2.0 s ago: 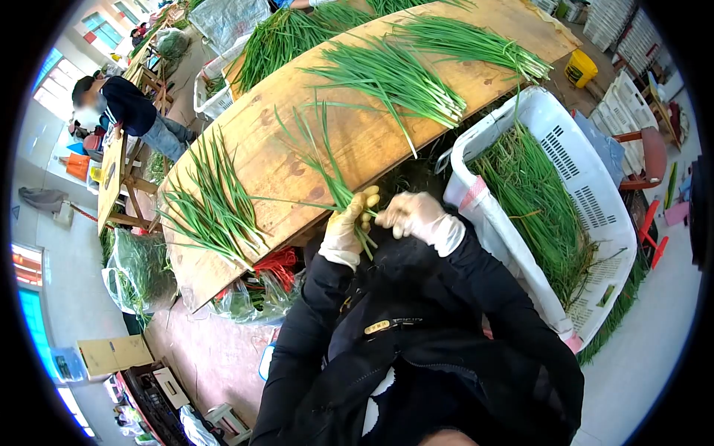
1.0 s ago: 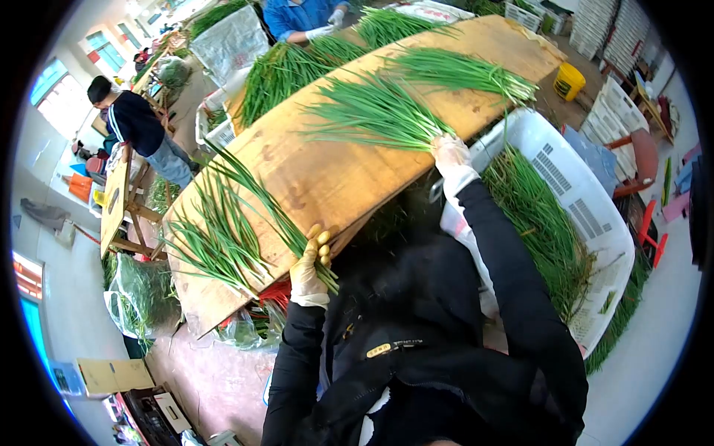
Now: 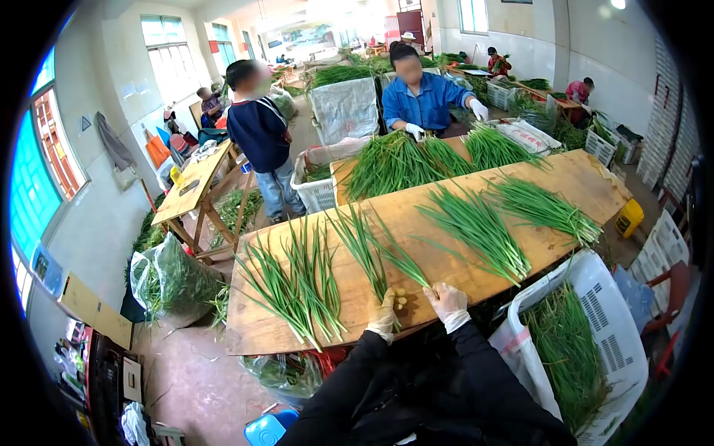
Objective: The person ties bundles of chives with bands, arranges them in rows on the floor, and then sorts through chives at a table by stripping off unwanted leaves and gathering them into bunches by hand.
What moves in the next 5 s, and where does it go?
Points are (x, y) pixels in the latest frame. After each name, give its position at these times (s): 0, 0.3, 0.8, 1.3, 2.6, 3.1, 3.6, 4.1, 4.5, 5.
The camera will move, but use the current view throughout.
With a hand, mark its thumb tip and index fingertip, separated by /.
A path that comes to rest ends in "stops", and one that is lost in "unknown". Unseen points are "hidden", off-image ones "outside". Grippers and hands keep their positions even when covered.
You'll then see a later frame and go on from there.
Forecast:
bunch of green chives: (367, 256) (368, 259) (370, 263) (368, 263) (403, 282) (352, 267) (439, 300) (411, 301) (428, 294) (402, 290)
thin sprig of chives: (406, 263) (404, 262) (414, 256) (432, 244) hidden hidden hidden hidden hidden hidden
left hand: (392, 290)/(393, 286) (391, 291)/(392, 284) (390, 290)/(390, 282) (388, 290)/(392, 288) (418, 296)/(419, 296) (371, 263)/(365, 253) (435, 318)/(437, 319) (426, 306)/(436, 313) (436, 313)/(443, 311) (425, 302)/(425, 301)
right hand: (425, 291)/(436, 294) (425, 289)/(437, 293) (434, 282)/(439, 292) (449, 271)/(443, 285) (449, 364)/(450, 365) (479, 337)/(472, 344) (454, 346)/(455, 344) (511, 284)/(517, 290) (446, 350)/(444, 354) (451, 338)/(459, 344)

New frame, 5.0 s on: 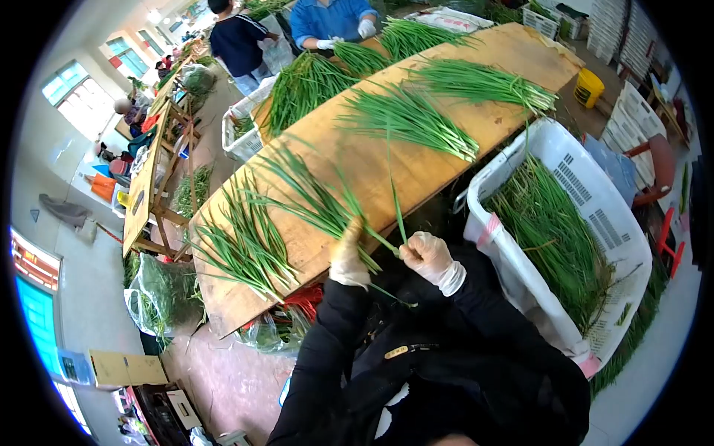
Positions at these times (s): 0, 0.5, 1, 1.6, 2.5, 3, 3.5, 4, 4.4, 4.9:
bunch of green chives: (326, 214) (339, 211) (326, 215) (340, 212) (250, 234) hidden hidden hidden hidden hidden
bunch of green chives: hidden hidden hidden hidden hidden (336, 206) (346, 231) (347, 214) (341, 217) (325, 222)
left hand: (355, 218)/(357, 218) (354, 222)/(365, 219) (355, 220)/(359, 215) (370, 230)/(369, 224) (274, 247)/(245, 241) (358, 230)/(367, 225) (362, 232)/(373, 227) (369, 232)/(383, 226) (364, 232)/(380, 223) (352, 222)/(361, 219)
right hand: (402, 250)/(413, 254) (454, 159)/(466, 154) (403, 202)/(412, 199) (376, 245)/(383, 256) (405, 190)/(426, 189) (373, 232)/(380, 222) (405, 219)/(401, 226) (389, 246)/(386, 255) (296, 70)/(284, 55) (405, 173)/(419, 174)

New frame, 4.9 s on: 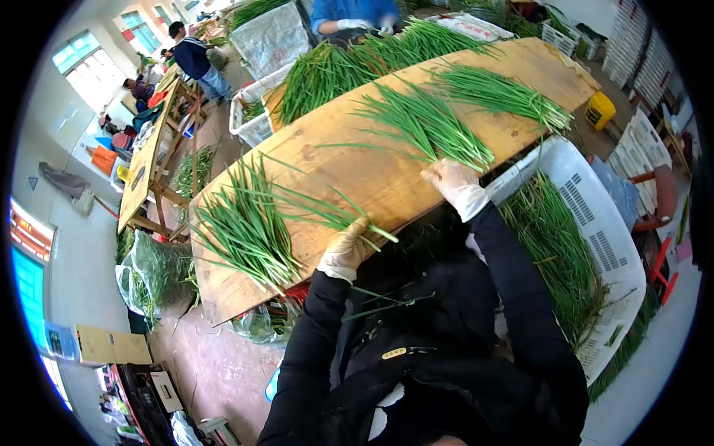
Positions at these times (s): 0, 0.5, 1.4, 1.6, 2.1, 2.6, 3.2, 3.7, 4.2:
bunch of green chives: (337, 217) (353, 203) (359, 209) (365, 214) (363, 213) (374, 206) (322, 207) (355, 198) (271, 212)
left hand: (365, 220)/(374, 217) (378, 217)/(389, 213) (374, 227)/(385, 219) (379, 232)/(387, 222) (386, 231)/(393, 222) (395, 231)/(402, 225) (338, 216)/(348, 210) (379, 217)/(385, 216) (297, 227)/(300, 220)
right hand: (423, 176)/(436, 178) (410, 223)/(412, 218) (398, 249)/(399, 243) (400, 247)/(400, 247) (400, 238)/(402, 239) (406, 238)/(405, 244) (429, 265)/(431, 269) (402, 219)/(408, 217) (441, 162)/(449, 159)

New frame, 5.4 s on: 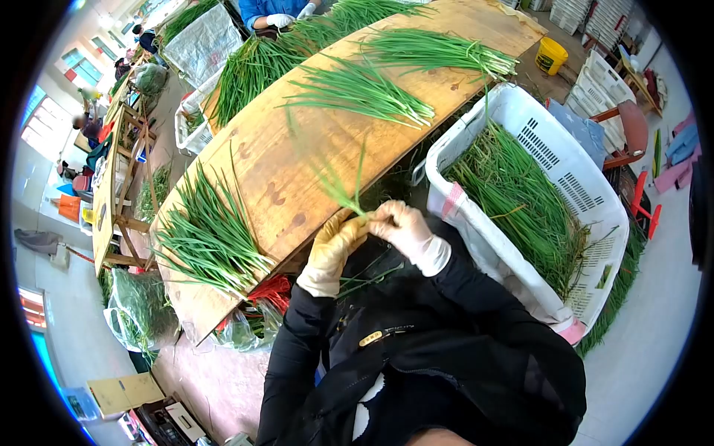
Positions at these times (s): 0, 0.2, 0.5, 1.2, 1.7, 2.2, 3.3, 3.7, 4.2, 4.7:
bunch of green chives: (340, 192) (323, 210) (328, 197) (303, 192) (306, 198) (306, 199) (324, 200) (322, 203) (326, 193) (221, 223)
left hand: (359, 236)/(357, 211) (347, 221)/(353, 207) (334, 219)/(360, 214) (318, 196)/(327, 190) (331, 200)/(335, 201) (327, 205)/(329, 206) (341, 219)/(348, 216) (338, 224)/(345, 216) (347, 209)/(352, 207) (235, 234)/(199, 223)
right hand: (370, 227)/(376, 221) (377, 208)/(380, 206) (402, 110)/(407, 99) (375, 183)/(367, 198) (355, 227)/(357, 203) (349, 232)/(349, 223) (359, 228)/(365, 224) (374, 191)/(377, 187) (353, 224)/(361, 224) (414, 186)/(414, 178)

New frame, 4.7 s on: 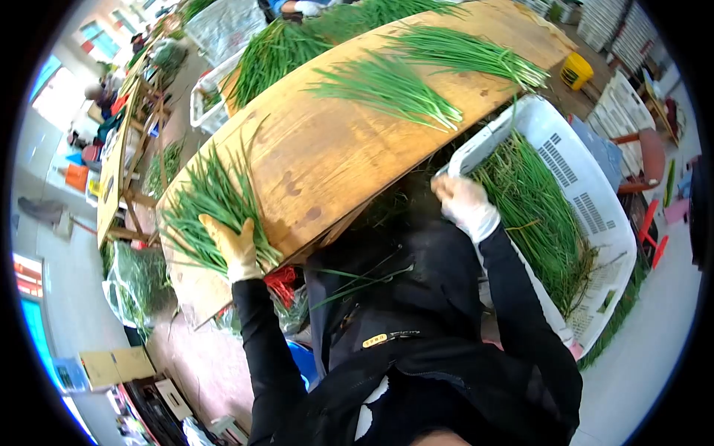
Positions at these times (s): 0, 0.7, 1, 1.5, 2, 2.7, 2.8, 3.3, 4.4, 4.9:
bunch of green chives: hidden hidden hidden (350, 183) (350, 195) (332, 194) (316, 188) (335, 182) (333, 194) (331, 193)
left hand: (246, 222)/(209, 207) (360, 197)/(366, 188) (366, 192)/(374, 187) (360, 197)/(371, 187) (366, 207)/(374, 196) (350, 206)/(363, 197) (338, 201)/(351, 192) (360, 201)/(367, 194) (360, 206)/(374, 201) (361, 207)/(374, 198)
right hand: (436, 191)/(437, 182) (426, 117)/(441, 114) (392, 163)/(399, 159) (403, 151)/(412, 149) (387, 176)/(397, 170) (386, 223)/(395, 224) (401, 249)/(400, 242) (374, 226)/(380, 209) (386, 183)/(380, 169) (399, 193)/(391, 193)

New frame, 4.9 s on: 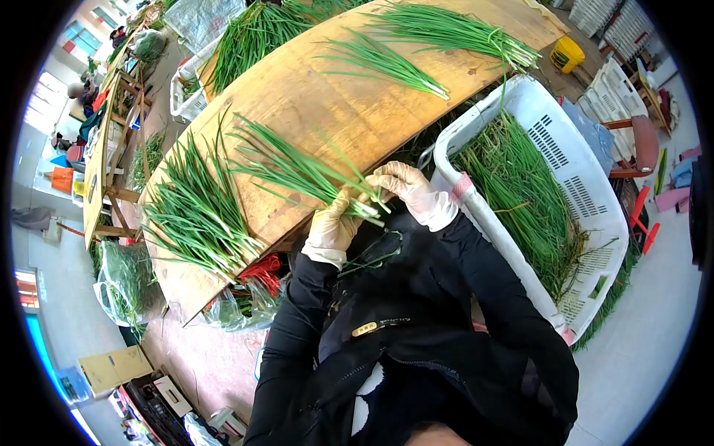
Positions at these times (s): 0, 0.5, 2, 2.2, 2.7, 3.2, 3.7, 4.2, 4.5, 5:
bunch of green chives: (310, 178) (279, 161) (282, 149) (284, 156) (282, 155) (282, 155) (282, 155) (282, 155) (282, 155) (275, 156)
loose bunch of green chives: (394, 67) (394, 67) (338, 122) (336, 123) (335, 122) (335, 122) (338, 95) (344, 102) stops
left hand: (342, 192)/(355, 183) (318, 173)/(329, 164) (319, 180)/(300, 159) (305, 193)/(261, 175) (334, 173)/(336, 147) (288, 197)/(260, 175) (283, 194)/(258, 177) (283, 195)/(253, 179) (281, 195)/(251, 181) (281, 200)/(273, 180)
right hand: (382, 177)/(373, 177) (386, 222)/(378, 223) (360, 139)/(360, 139) (364, 139)/(371, 140) (351, 178)/(351, 175) (374, 166)/(394, 166) (327, 137)/(325, 122) (260, 153)/(288, 154) (266, 153)/(284, 151) (283, 209)/(278, 211)

